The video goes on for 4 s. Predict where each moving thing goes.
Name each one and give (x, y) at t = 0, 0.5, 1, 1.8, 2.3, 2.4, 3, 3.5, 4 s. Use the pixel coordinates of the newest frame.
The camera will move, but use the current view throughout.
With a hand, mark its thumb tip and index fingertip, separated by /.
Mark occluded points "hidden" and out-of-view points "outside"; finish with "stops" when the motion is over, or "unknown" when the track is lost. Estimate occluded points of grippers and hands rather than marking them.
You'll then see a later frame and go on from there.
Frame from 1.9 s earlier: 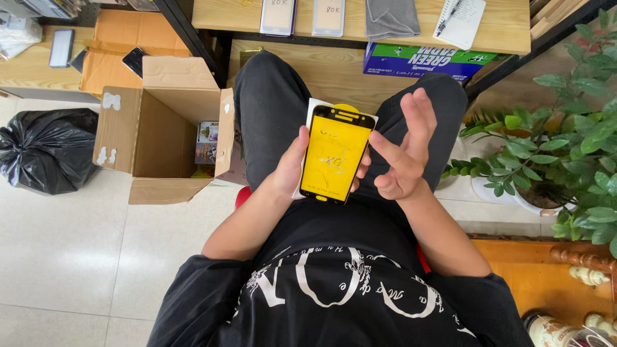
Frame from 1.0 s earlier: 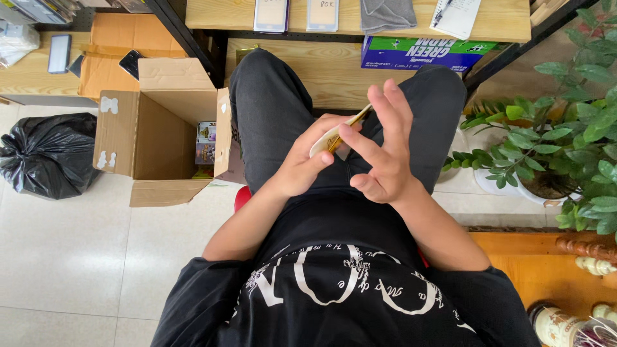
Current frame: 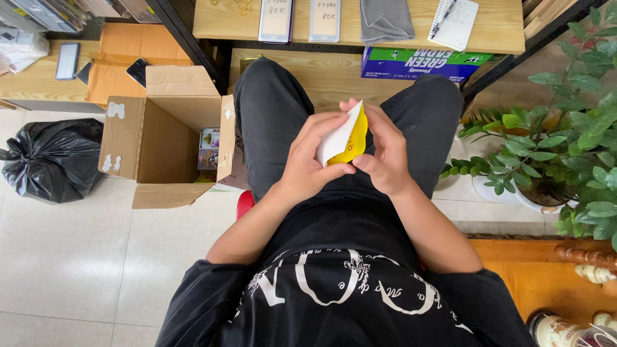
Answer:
yellow-backed screen protector: (355, 140) (380, 126) (383, 122) (379, 110) (380, 113) (381, 114) (380, 111) (379, 113) (382, 115)
white sleeve labeled J7 Pro 80K: (337, 136) (295, 117) (296, 121) (298, 130) (300, 134) stops
left hand: (356, 173)/(346, 118) (315, 137)/(309, 100) (305, 127)/(314, 107) (301, 132)/(315, 111) (301, 133)/(319, 114) (303, 131)/(319, 112) (305, 134)/(320, 112) (304, 134)/(319, 114) (301, 133)/(315, 111)
right hand: (348, 169)/(353, 106) (424, 103)/(386, 74) (430, 96)/(392, 62) (429, 79)/(362, 67) (434, 83)/(397, 41) (432, 86)/(396, 47) (432, 80)/(396, 40) (434, 87)/(397, 44) (432, 87)/(393, 50)

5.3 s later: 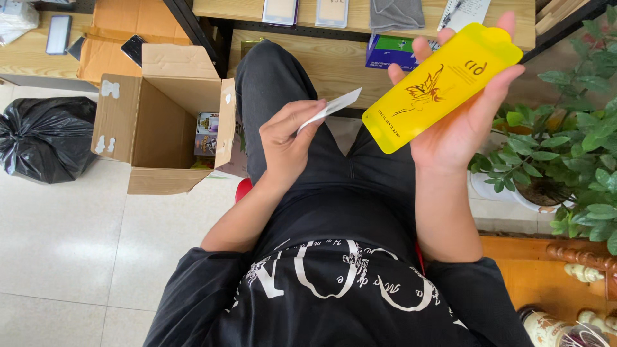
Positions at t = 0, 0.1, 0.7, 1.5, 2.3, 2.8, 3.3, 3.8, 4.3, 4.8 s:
yellow-backed screen protector: (442, 89) (443, 85) (428, 81) hidden hidden hidden hidden hidden hidden hidden
white sleeve labeled J7 Pro 80K: (330, 109) (330, 111) (335, 116) (314, 103) (345, 128) (345, 127) (347, 116) (348, 118) (342, 137) (337, 86)
left hand: (322, 116)/(324, 105) (322, 118)/(326, 111) (323, 121)/(333, 117) (309, 89)/(307, 88) (321, 120)/(315, 122) (327, 125)/(310, 127) (272, 105)/(299, 57) (333, 119)/(317, 108) (337, 136)/(305, 142) (335, 95)/(328, 72)
right hand: (516, 76)/(499, 18) (520, 75)/(508, 16) (492, 76)/(482, 26) (325, 135)/(330, 107) (372, 120)/(383, 126) (367, 123)/(382, 130) (377, 142)/(378, 137) (367, 117)/(384, 106) (364, 130)/(375, 142) (345, 108)/(343, 120)

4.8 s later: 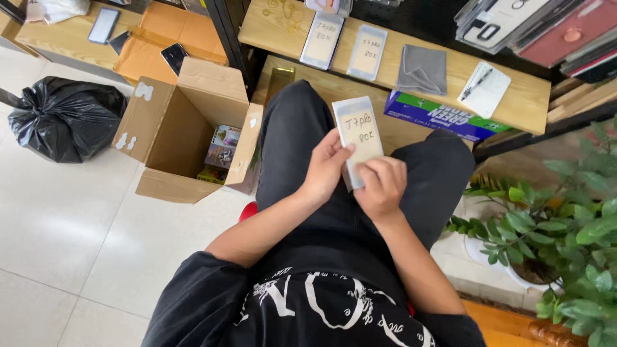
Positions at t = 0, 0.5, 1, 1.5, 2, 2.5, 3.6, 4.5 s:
white sleeve labeled J7 Pro 80K: (360, 141) (310, 67) (322, 42) (337, 31) (324, 39) stops
white sleeve labeled J7 Pro 80K: (367, 52) (367, 52) (367, 52) (367, 52) (365, 58) (366, 59) (386, 90) (372, 78)
left hand: (355, 147)/(353, 124) (300, 65)/(291, 54) (329, 57)/(307, 40) (346, 62)/(324, 28) (364, 82)/(364, 84) (360, 85)/(361, 86) (401, 47)/(406, 53) (362, 43)/(398, 58)
right hand: (365, 165)/(360, 175) (351, 161)/(355, 158) (340, 170)/(340, 162) (347, 167)/(345, 161) (348, 166)/(347, 161) (353, 168)/(352, 164) (393, 97)/(389, 97) (368, 104)/(368, 108)

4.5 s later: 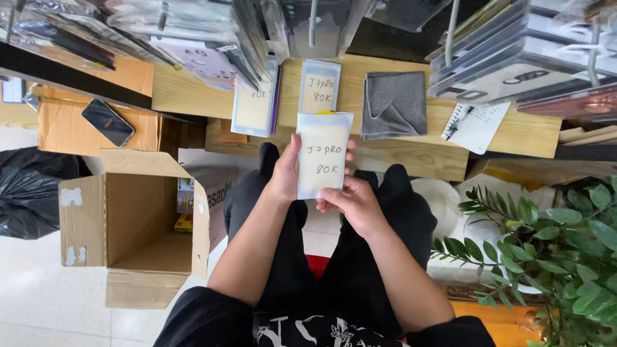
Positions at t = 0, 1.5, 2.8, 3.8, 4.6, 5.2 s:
white sleeve labeled J7 Pro 80K: (322, 155) (354, 200) (330, 226) (313, 196) (322, 208) (309, 200)
yellow-backed screen protector: (325, 113) (378, 172) (349, 188) (316, 151) (339, 165) (319, 157)
left hand: (296, 133)/(348, 140) (337, 174)/(388, 198) (331, 166)/(369, 172) (295, 143)/(335, 136) (319, 157)/(348, 156) (294, 149)/(337, 135)
right hand: (321, 193)/(323, 193) (406, 188)/(375, 142) (388, 156)/(368, 140) (331, 211)/(318, 169) (338, 195)/(340, 150) (313, 251)/(295, 213)

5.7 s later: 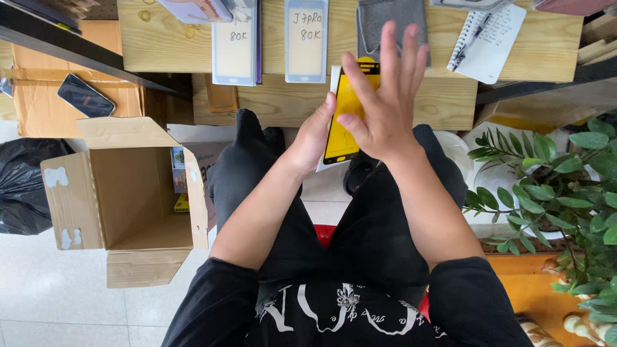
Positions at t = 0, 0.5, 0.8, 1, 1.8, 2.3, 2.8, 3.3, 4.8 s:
white sleeve labeled J7 Pro 80K: (333, 82) (308, 157) (294, 151) (308, 155) (330, 82) (318, 167) (318, 165) (299, 155) (296, 149)
yellow-backed screen protector: (346, 111) (319, 92) (303, 84) (311, 92) (346, 117) (336, 110) (333, 107) (312, 87) (305, 82)
left hand: (332, 93)/(363, 88) (288, 75)/(336, 66) (269, 65)/(325, 54) (277, 70)/(336, 64) (324, 93)/(369, 101) (306, 90)/(359, 86) (301, 83)/(353, 82) (283, 67)/(337, 63) (269, 61)/(325, 51)
right hand: (345, 117)/(351, 54) (312, 177)/(295, 126) (305, 178)/(293, 162) (335, 146)/(351, 142) (369, 127)/(381, 63) (365, 117)/(374, 53) (343, 145)/(327, 87) (315, 186)/(288, 144) (308, 178)/(288, 133)

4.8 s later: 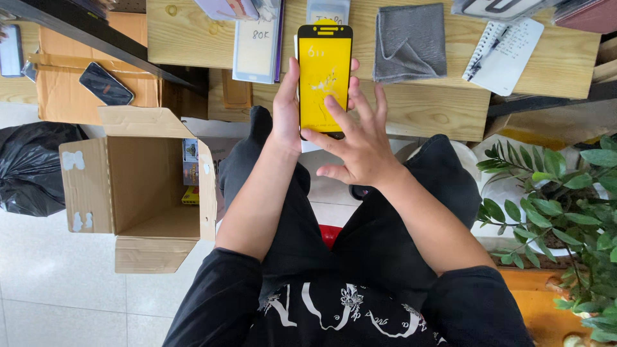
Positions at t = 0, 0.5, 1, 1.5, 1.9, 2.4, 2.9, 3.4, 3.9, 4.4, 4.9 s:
white sleeve labeled J7 Pro 80K: (310, 147) (308, 144) (308, 146) (309, 146) (317, 146) (315, 142) (315, 148) (332, 160) (360, 82) (348, 85) (339, 167)
yellow-backed screen protector: (324, 81) (316, 78) (320, 80) (319, 79) (324, 80) (309, 75) (319, 80) (352, 106) (359, 123) (363, 116) (354, 112)
left hand: (291, 59)/(345, 53) (283, 57)/(338, 48) (285, 57)/(344, 52) (285, 57)/(344, 52) (290, 59)/(346, 50) (272, 57)/(328, 40) (285, 61)/(339, 49) (325, 81)/(374, 87) (352, 97)/(378, 95) (339, 95)/(387, 94) (332, 80)/(383, 84)
right hand: (320, 175)/(303, 130) (331, 175)/(315, 134) (331, 178)/(314, 139) (332, 177)/(316, 139) (327, 163)/(318, 117) (332, 157)/(329, 111) (333, 172)/(316, 130) (380, 139)/(370, 87) (362, 148)/(352, 93) (398, 122)/(401, 63) (410, 113)/(400, 63)

